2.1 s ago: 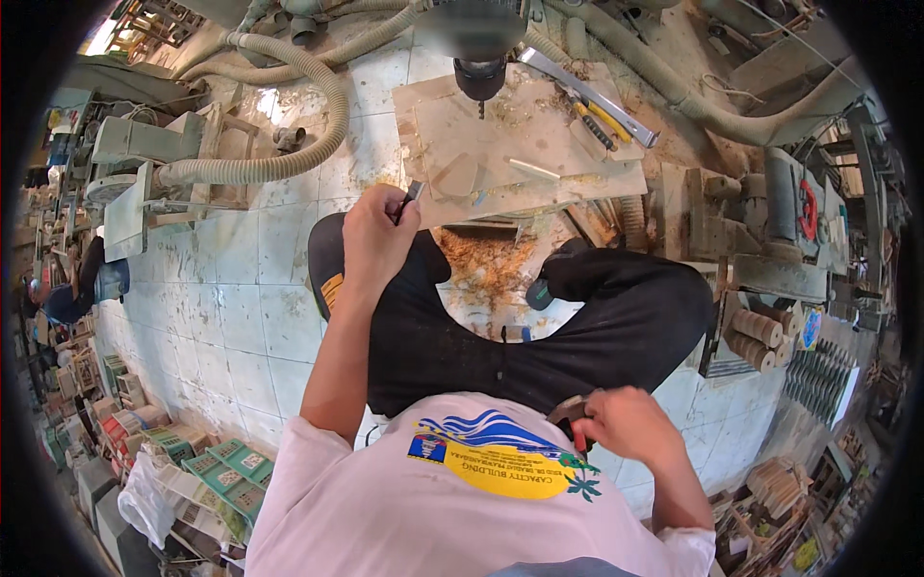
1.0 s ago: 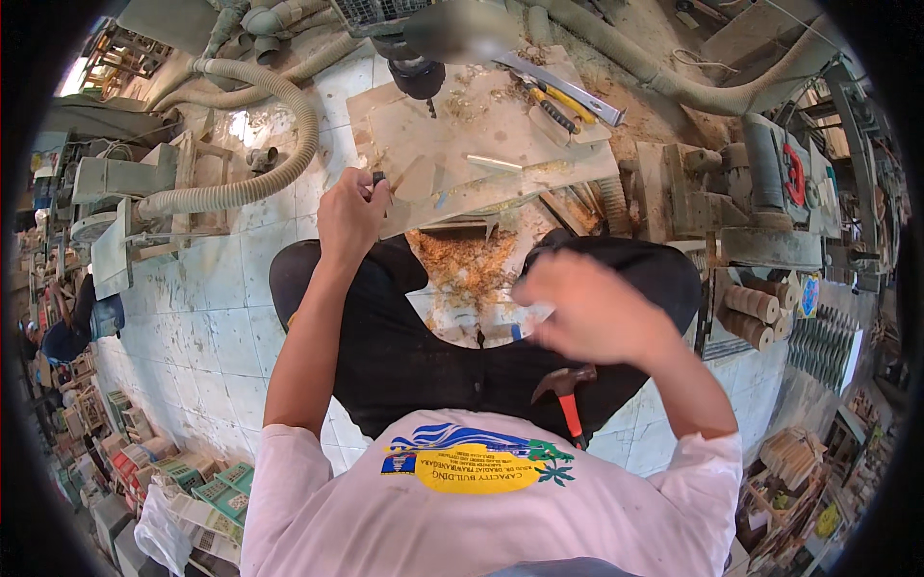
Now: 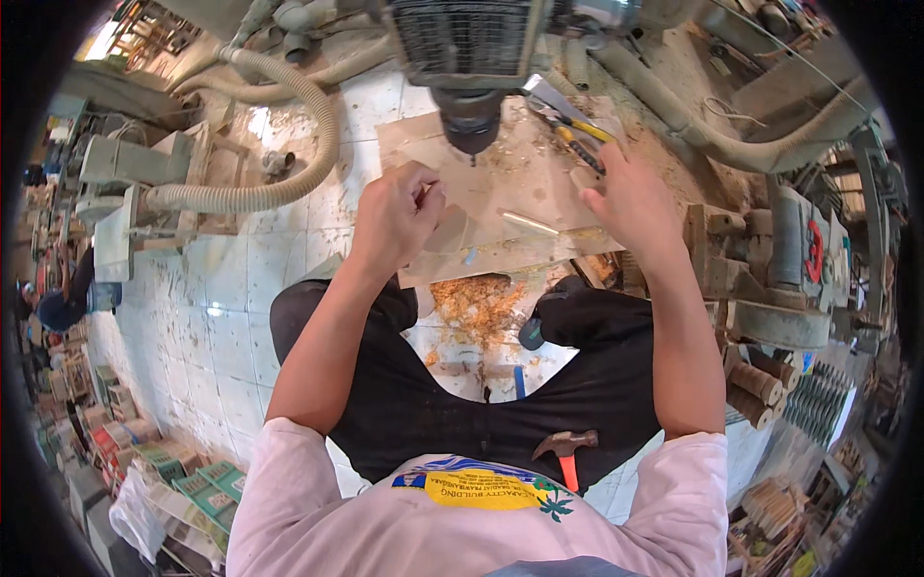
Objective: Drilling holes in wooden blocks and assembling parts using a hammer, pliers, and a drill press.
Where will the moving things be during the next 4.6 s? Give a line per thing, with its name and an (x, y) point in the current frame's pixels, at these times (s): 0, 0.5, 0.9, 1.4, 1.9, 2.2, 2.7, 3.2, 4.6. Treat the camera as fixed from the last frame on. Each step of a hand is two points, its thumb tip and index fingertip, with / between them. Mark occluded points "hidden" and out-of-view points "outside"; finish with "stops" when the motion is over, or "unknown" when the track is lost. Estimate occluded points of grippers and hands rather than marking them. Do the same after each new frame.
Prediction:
rounded wooden block: (446, 228) (446, 228) (453, 215) (461, 199) (472, 221) (455, 204) (451, 226) (448, 226) (445, 221)
rounded wooden block: (583, 182) (585, 183) (591, 184) (557, 186) (525, 180) (486, 199) (494, 220) (515, 224) (515, 222)
left hand: (437, 189)/(431, 185) (457, 247)/(451, 205) (494, 252)/(497, 207) (474, 225)/(453, 182) (471, 236)/(472, 190) (464, 201)/(465, 169) (474, 214)/(483, 179) (487, 235)/(486, 180) (488, 246)/(482, 184)
right hand: (594, 189)/(608, 163) (592, 192)/(603, 169) (584, 198)/(593, 172) (549, 202)/(555, 169) (527, 197)/(536, 174) (490, 233)/(499, 183) (485, 262)/(485, 183) (494, 272)/(495, 193) (495, 269)/(490, 186)

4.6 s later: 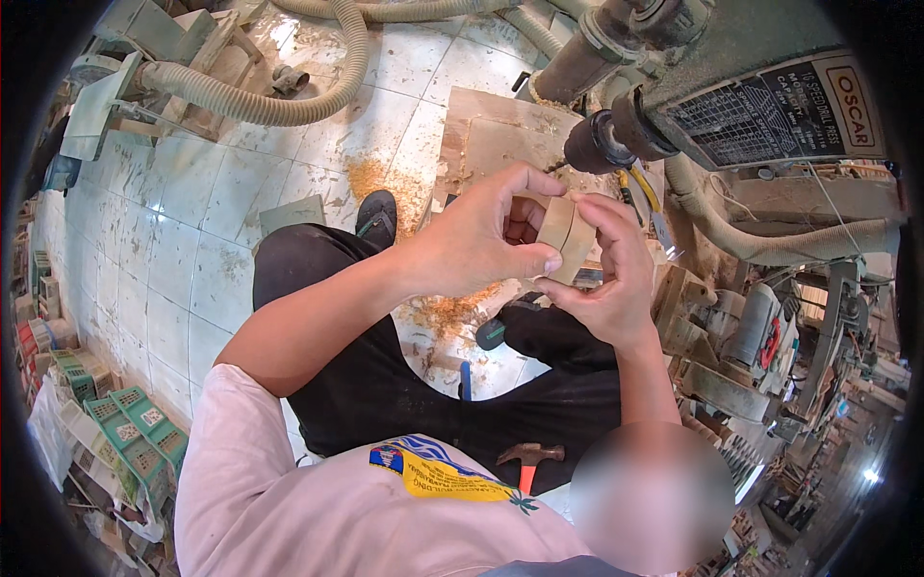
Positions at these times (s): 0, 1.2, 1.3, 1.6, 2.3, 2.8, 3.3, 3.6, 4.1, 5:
rounded wooden block: (556, 231) (568, 228) (570, 228) (566, 227) (542, 229) (522, 225) (514, 215) (528, 218) (508, 247) (545, 243)
rounded wooden block: (576, 245) (590, 244) (592, 245) (589, 243) (566, 240) (549, 250) hidden hidden hidden hidden
left hand: (553, 260)/(558, 197) (560, 259)/(565, 195) (560, 259)/(566, 195) (560, 258)/(566, 197) (545, 261)/(549, 201) (527, 255)/(534, 189) (521, 249)/(528, 195) (532, 245)/(545, 193) (507, 280)/(512, 215) (570, 214)/(572, 211)
right hand: (539, 281)/(578, 207) (544, 289)/(591, 201) (545, 289)/(591, 202) (546, 288)/(588, 203) (534, 274)/(569, 206) (525, 279)/(565, 217) (506, 259)/(540, 217) (529, 278)/(570, 240) (487, 455)/(498, 442) (622, 239)/(627, 227)

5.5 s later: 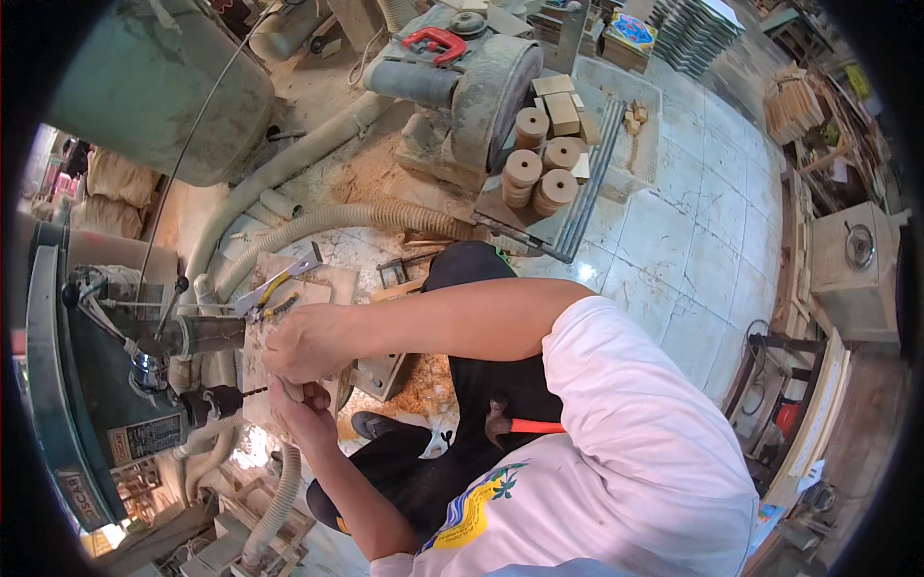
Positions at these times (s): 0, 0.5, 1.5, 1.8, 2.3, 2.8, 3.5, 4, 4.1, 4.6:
rounded wooden block: (296, 389) (302, 359) hidden hidden hidden hidden (289, 411) (289, 411) (289, 411) (295, 406)
wooden block toy assembly: (560, 105) (570, 97) (590, 82) (600, 54) (552, 33) (567, 118) hidden hidden hidden hidden
rounded wooden block: hidden hidden (614, 127) (626, 115) (664, 133) (664, 152) (508, 334) (328, 399) (297, 361) (302, 321)
left hand: (267, 375)/(290, 374) (292, 361)/(300, 361) (485, 99)/(475, 96) (622, 61)/(598, 66) (566, 59)/(537, 30) (560, 105)/(548, 94) (478, 348)/(458, 337) (287, 455)/(310, 461) (266, 469)/(290, 471) (279, 404)/(288, 406)
right hand: (290, 372)/(290, 359) (516, 139)/(504, 119) (616, 110)/(608, 107) (619, 117)/(622, 85) (671, 135)/(671, 107) (671, 153)/(667, 129) (494, 340)/(458, 305) (325, 438)/(280, 406) (292, 403)/(257, 374) (320, 409)/(292, 386)

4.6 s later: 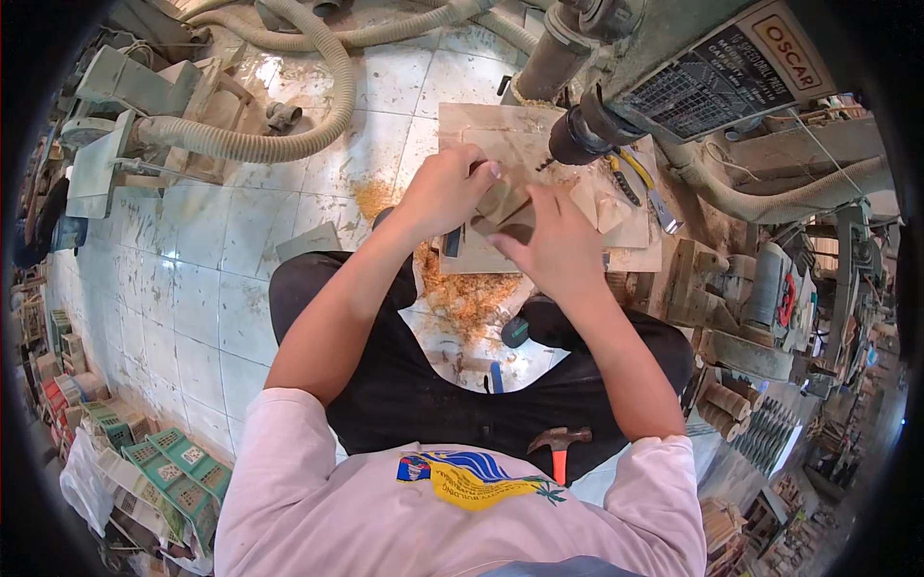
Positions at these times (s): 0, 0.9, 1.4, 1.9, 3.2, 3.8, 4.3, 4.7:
rounded wooden block: (491, 192) hidden hidden hidden (543, 239) (494, 178) (499, 196) (497, 197)
rounded wooden block: (515, 219) (538, 230) (546, 219) (544, 230) (557, 254) (544, 211) (521, 207) (520, 207)
thin wooden dowel: hidden hidden (539, 194) (534, 207) (560, 241) (541, 200) (512, 194) (510, 194)
left hand: (492, 169)/(479, 175) (525, 209)/(525, 205) (529, 198)/(530, 187) (527, 205)/(522, 204) (572, 291)/(573, 207) (493, 191)/(501, 150) (492, 214)/(507, 179) (491, 220)/(509, 176)
right hand: (505, 235)/(533, 195) (528, 268)/(542, 194) (536, 246)/(553, 184) (535, 258)/(555, 190) (542, 274)/(562, 231) (528, 233)/(547, 190) (508, 232)/(526, 186) (514, 235)/(527, 186)

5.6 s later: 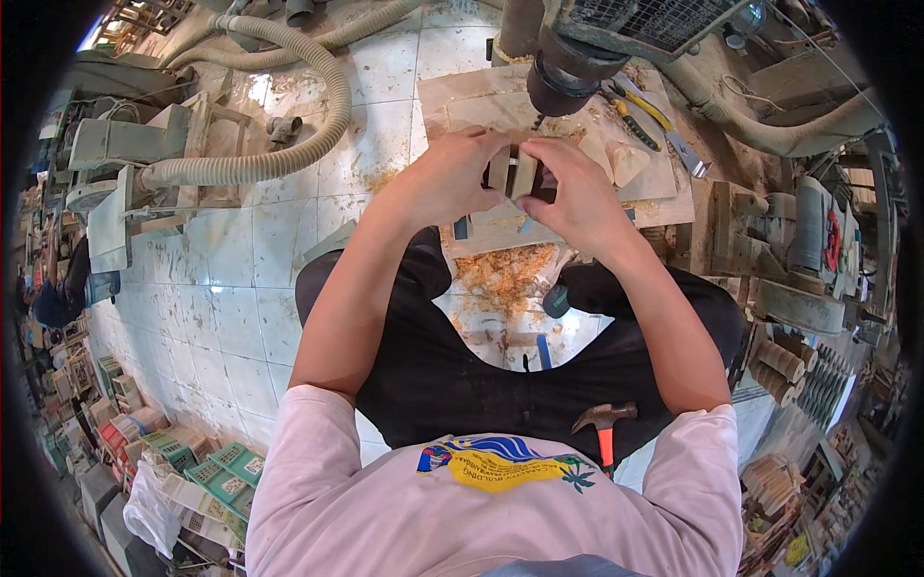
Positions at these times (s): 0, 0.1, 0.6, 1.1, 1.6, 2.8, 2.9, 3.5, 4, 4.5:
left hand: (494, 194)/(516, 136) (494, 195)/(513, 141) (491, 197)/(509, 139) (489, 184)/(496, 135) (489, 184)/(504, 147) (491, 184)/(501, 144) (490, 183)/(501, 143) (490, 182)/(512, 145) (491, 183)/(512, 144) (485, 179)/(502, 145)
right hand: (527, 204)/(527, 147) (526, 205)/(527, 149) (527, 203)/(527, 147) (531, 194)/(528, 150) (531, 194)/(529, 152) (530, 189)/(530, 151) (530, 189)/(530, 151) (532, 189)/(531, 151) (528, 188)/(531, 152) (522, 185)/(526, 150)

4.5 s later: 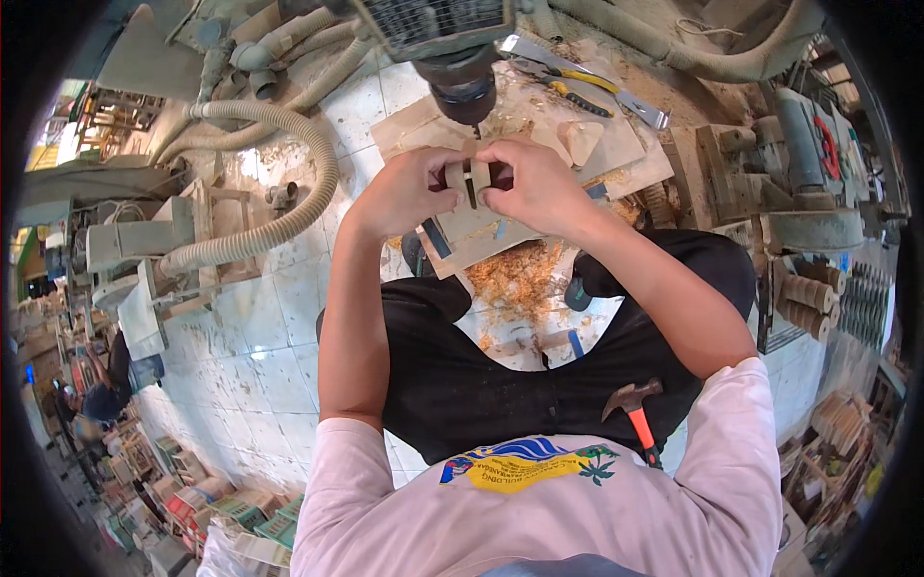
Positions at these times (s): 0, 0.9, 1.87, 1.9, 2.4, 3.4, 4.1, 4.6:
rounded wooden block: (456, 182) (474, 189) (454, 265) (456, 267) (498, 244) (502, 210) (538, 211) (538, 239)
rounded wooden block: (479, 179) (494, 215) (483, 294) (481, 298) (499, 242) (526, 150) (533, 152) (560, 194)
thin wooden dowel: (468, 176) hidden hidden hidden hidden (610, 146) hidden hidden
left hand: (453, 200)/(462, 163) (480, 198)/(496, 191) (494, 266)/(453, 228) (500, 278)/(455, 229) (516, 243)/(497, 228) (488, 145)/(525, 120) (530, 190)/(514, 121) (528, 214)/(537, 114)
right hand: (488, 194)/(484, 160) (501, 223)/(499, 195) (474, 283)/(501, 268) (471, 292)/(498, 282) (521, 276)/(540, 260) (627, 153)/(627, 154) (567, 177)/(555, 187) (583, 228)/(604, 170)

